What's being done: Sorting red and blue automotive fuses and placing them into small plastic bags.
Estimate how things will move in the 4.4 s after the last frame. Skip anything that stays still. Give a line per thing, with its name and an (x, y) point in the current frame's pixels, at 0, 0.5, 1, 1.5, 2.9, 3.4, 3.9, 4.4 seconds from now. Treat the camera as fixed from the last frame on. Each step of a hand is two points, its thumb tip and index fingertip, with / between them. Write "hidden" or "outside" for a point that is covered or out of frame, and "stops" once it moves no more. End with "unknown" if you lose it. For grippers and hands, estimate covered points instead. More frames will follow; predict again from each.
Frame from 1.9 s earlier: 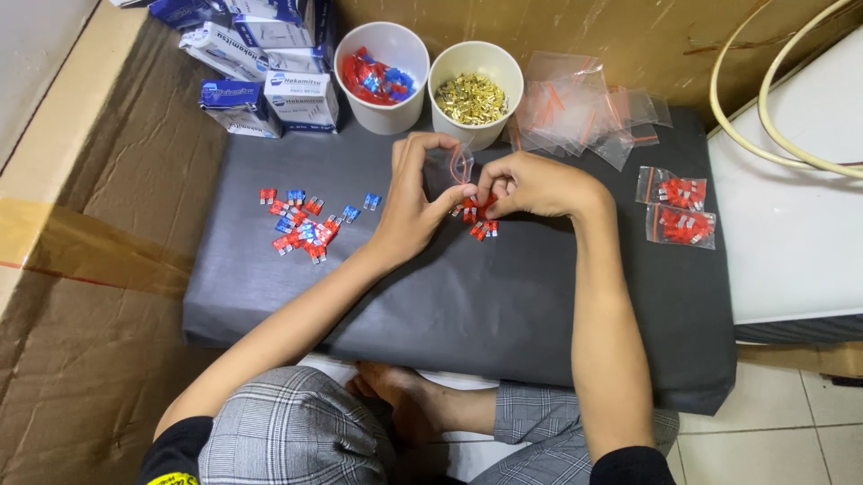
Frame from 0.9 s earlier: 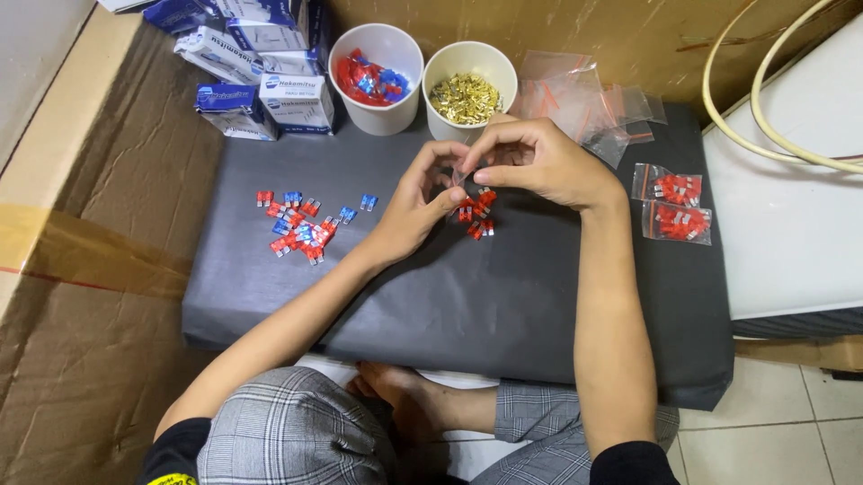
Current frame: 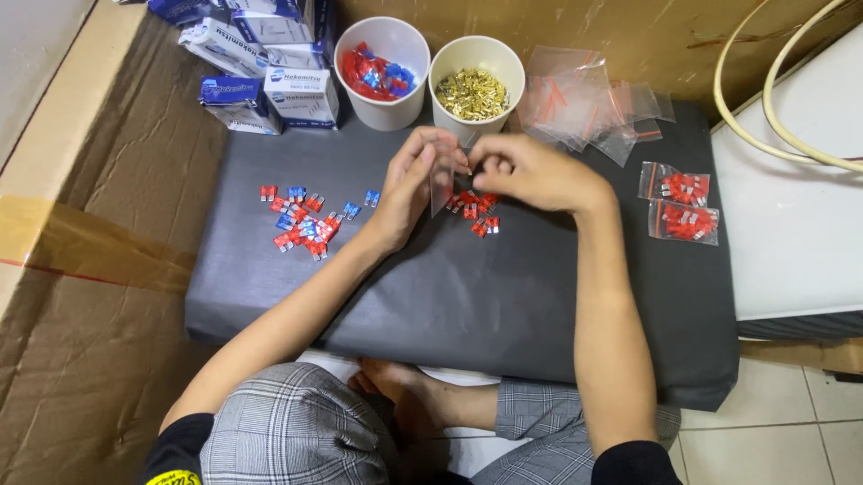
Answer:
small clear zip bag: (442, 183) (452, 177) (459, 163) (461, 167) (451, 179) (445, 182) (449, 181) (457, 188)
red blade fuse: (469, 197) (467, 202) (497, 119) (485, 133) hidden hidden hidden hidden
red blade fuse: (495, 194) (495, 194) (495, 194) (495, 194) (495, 194) (495, 194) (493, 199) (499, 124)
left hand: (429, 146)/(455, 139) (441, 152)/(459, 136) (466, 169)/(470, 141) (464, 168)/(474, 146) (447, 165)/(472, 147) (435, 151)/(470, 141) (437, 155)/(470, 144) (456, 165)/(476, 152)
right hand: (480, 185)/(473, 175) (473, 208)/(474, 191) (507, 125)/(510, 105) (497, 135)/(491, 124) (480, 128)/(470, 122) (499, 194)/(486, 180) (504, 201)/(500, 192) (508, 128)/(513, 112)

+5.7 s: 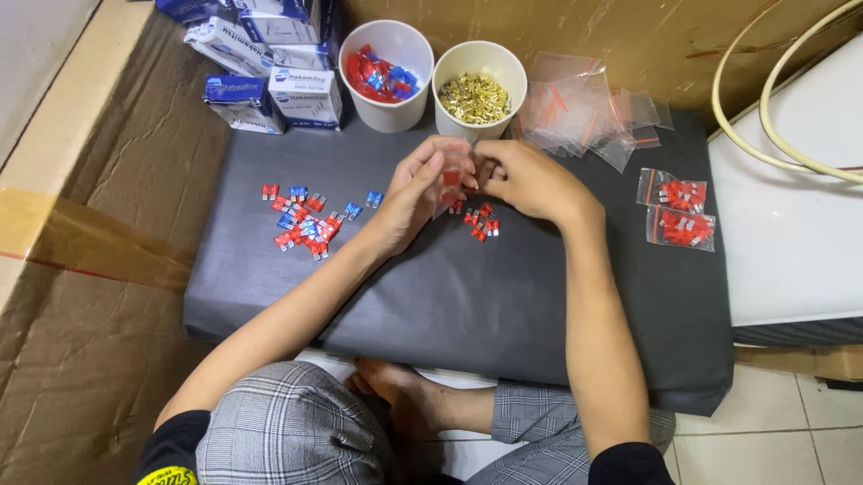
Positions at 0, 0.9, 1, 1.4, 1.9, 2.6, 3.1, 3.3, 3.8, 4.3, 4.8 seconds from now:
red blade fuse: (457, 206) (457, 206) (457, 206) (457, 206) (457, 211) (480, 137) hidden hidden hidden hidden hidden
red blade fuse: (471, 217) (471, 217) (471, 217) (471, 217) (471, 217) (471, 217) (471, 217) (469, 222) (484, 166) hidden hidden
left hand: (439, 151)/(469, 145) (459, 166)/(483, 154) (456, 165)/(484, 153) (449, 160)/(478, 152) (426, 143)/(466, 148) (447, 161)/(475, 154) (427, 143)/(472, 149) (425, 144)/(473, 151) (433, 151)/(475, 153) (452, 163)/(488, 167) (441, 152)/(483, 158)
right hand: (487, 188)/(475, 178) (507, 132)/(503, 114) (508, 133)/(504, 122) (493, 165)/(482, 148) (455, 216)/(466, 197) (484, 148)/(490, 137) (485, 191)/(480, 182) (477, 223)/(482, 211) (497, 171)/(496, 158) (492, 150)/(485, 147) (498, 215)/(496, 201)

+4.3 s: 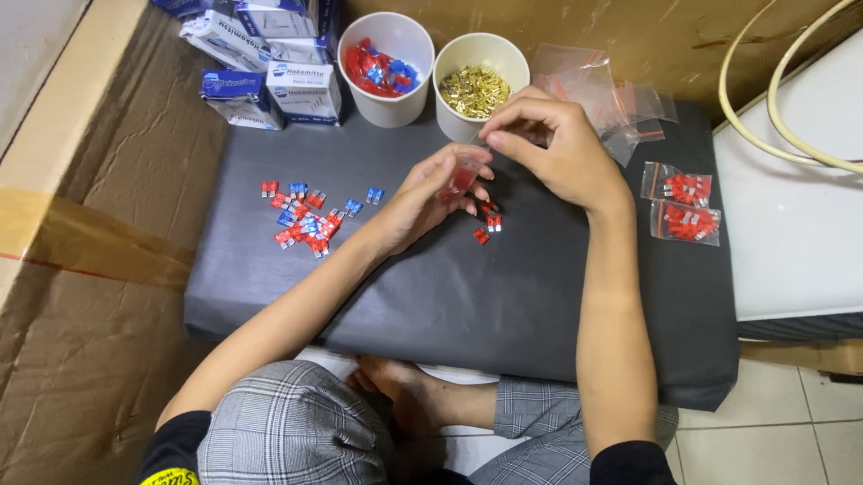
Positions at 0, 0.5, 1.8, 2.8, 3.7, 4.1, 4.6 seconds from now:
small clear zip bag: (461, 178) (455, 180) (453, 173) (452, 173) (450, 173) (445, 168) (443, 167)
red blade fuse: (494, 222) (494, 222) (494, 222) (495, 175) hidden hidden hidden
left hand: (451, 156)/(488, 159) (440, 145)/(483, 150) (442, 146)/(480, 149) (441, 145)/(480, 150) (438, 141)/(482, 146) (420, 125)/(476, 137) (419, 132)/(470, 140)
right hand: (492, 141)/(485, 139) (499, 209)/(497, 194) (503, 176)/(496, 167) (502, 184)/(501, 169) (503, 150)/(496, 146) (489, 247)/(479, 226) (477, 217)/(481, 207)

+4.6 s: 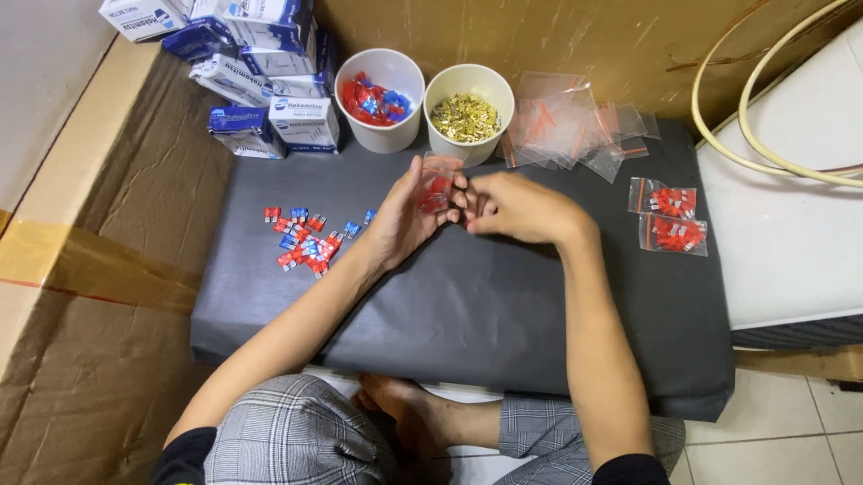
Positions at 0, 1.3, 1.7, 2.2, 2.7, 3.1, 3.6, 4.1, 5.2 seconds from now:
small clear zip bag: (437, 186) (458, 191) (456, 186) (454, 189) (455, 183) (452, 192) (454, 190) (484, 190) (660, 252)
left hand: (413, 155)/(461, 161) (452, 178)/(472, 180) (455, 177)/(459, 173) (452, 175)/(457, 171) (448, 173)/(449, 170) (450, 176)/(450, 178) (445, 172)/(448, 177) (468, 182)/(456, 171) (649, 278)/(659, 258)
right hand: (471, 232)/(475, 223) (468, 180)/(467, 176) (467, 181)/(466, 166) (469, 182)/(471, 170) (470, 183)/(475, 174) (460, 190)/(469, 185) (457, 181)/(461, 178) (498, 188)/(499, 176) (700, 246)/(715, 231)

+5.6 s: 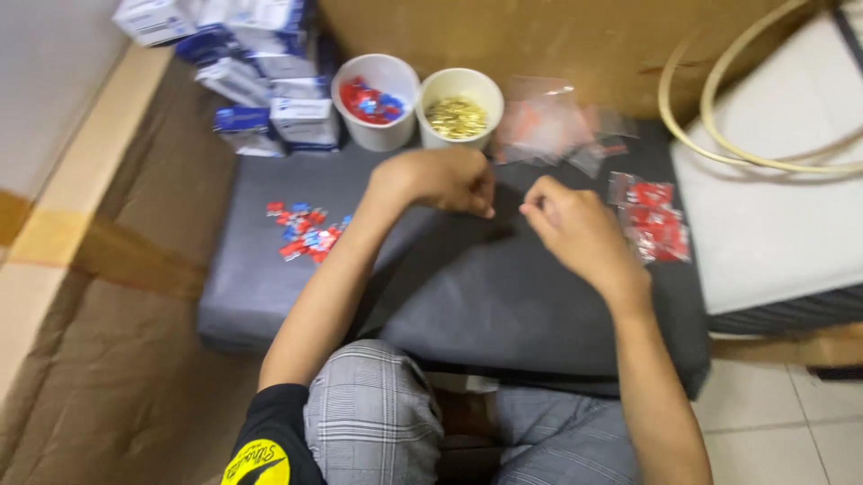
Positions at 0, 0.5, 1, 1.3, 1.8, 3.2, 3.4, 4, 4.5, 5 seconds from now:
red blade fuse: hidden hidden hidden hidden hidden (361, 220) (427, 244) (435, 242) stops
red blade fuse: hidden hidden hidden hidden hidden (381, 224) (439, 233) (449, 234) stops
left hand: (481, 213)/(479, 213) (280, 238)/(278, 204) (270, 263)/(281, 211) (264, 241)/(263, 213) (264, 230)/(262, 194) (340, 220)/(339, 217) (408, 238)/(405, 232) (412, 245)/(421, 216) (277, 227)/(267, 206) (284, 229)/(273, 213)
right hand: (534, 217)/(533, 211) (338, 217)/(312, 206) (322, 222)/(308, 200) (331, 223)/(312, 205) (300, 223)/(293, 207) (376, 225)/(386, 224) (440, 231)/(446, 230) (440, 219)/(455, 215) (314, 230)/(297, 217) (298, 236)/(294, 228)

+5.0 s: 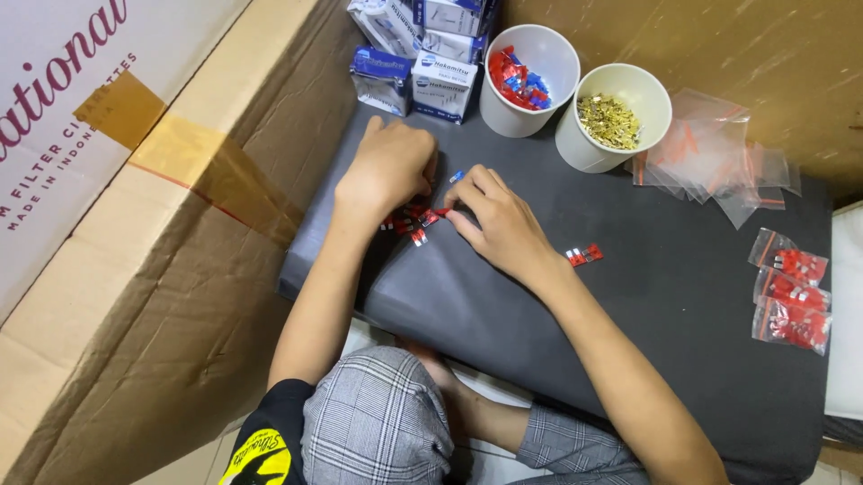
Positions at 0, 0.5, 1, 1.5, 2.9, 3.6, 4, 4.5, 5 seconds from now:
red blade fuse: (438, 213) (557, 227) (598, 236) (591, 226) hidden hidden hidden hidden hidden
red blade fuse: hidden hidden hidden hidden (545, 206) (592, 232) stops
red blade fuse: hidden hidden hidden hidden (503, 197) (572, 247) (574, 251) (576, 253) (578, 259)
left hand: (425, 197)/(418, 176) (531, 227)/(525, 211) (579, 244)/(586, 216) (423, 167)/(422, 140) (491, 201)/(491, 188) (568, 248)/(565, 240) (570, 249)/(564, 241) (571, 245)/(569, 237) (580, 241)/(579, 239)
right hand: (451, 216)/(451, 206) (570, 227)/(575, 233) (603, 230)/(607, 229) (472, 214)/(466, 194) (553, 214)/(552, 204) (610, 236)/(603, 237) (616, 239)/(606, 234) (614, 261)/(606, 247) (608, 235)/(611, 235)

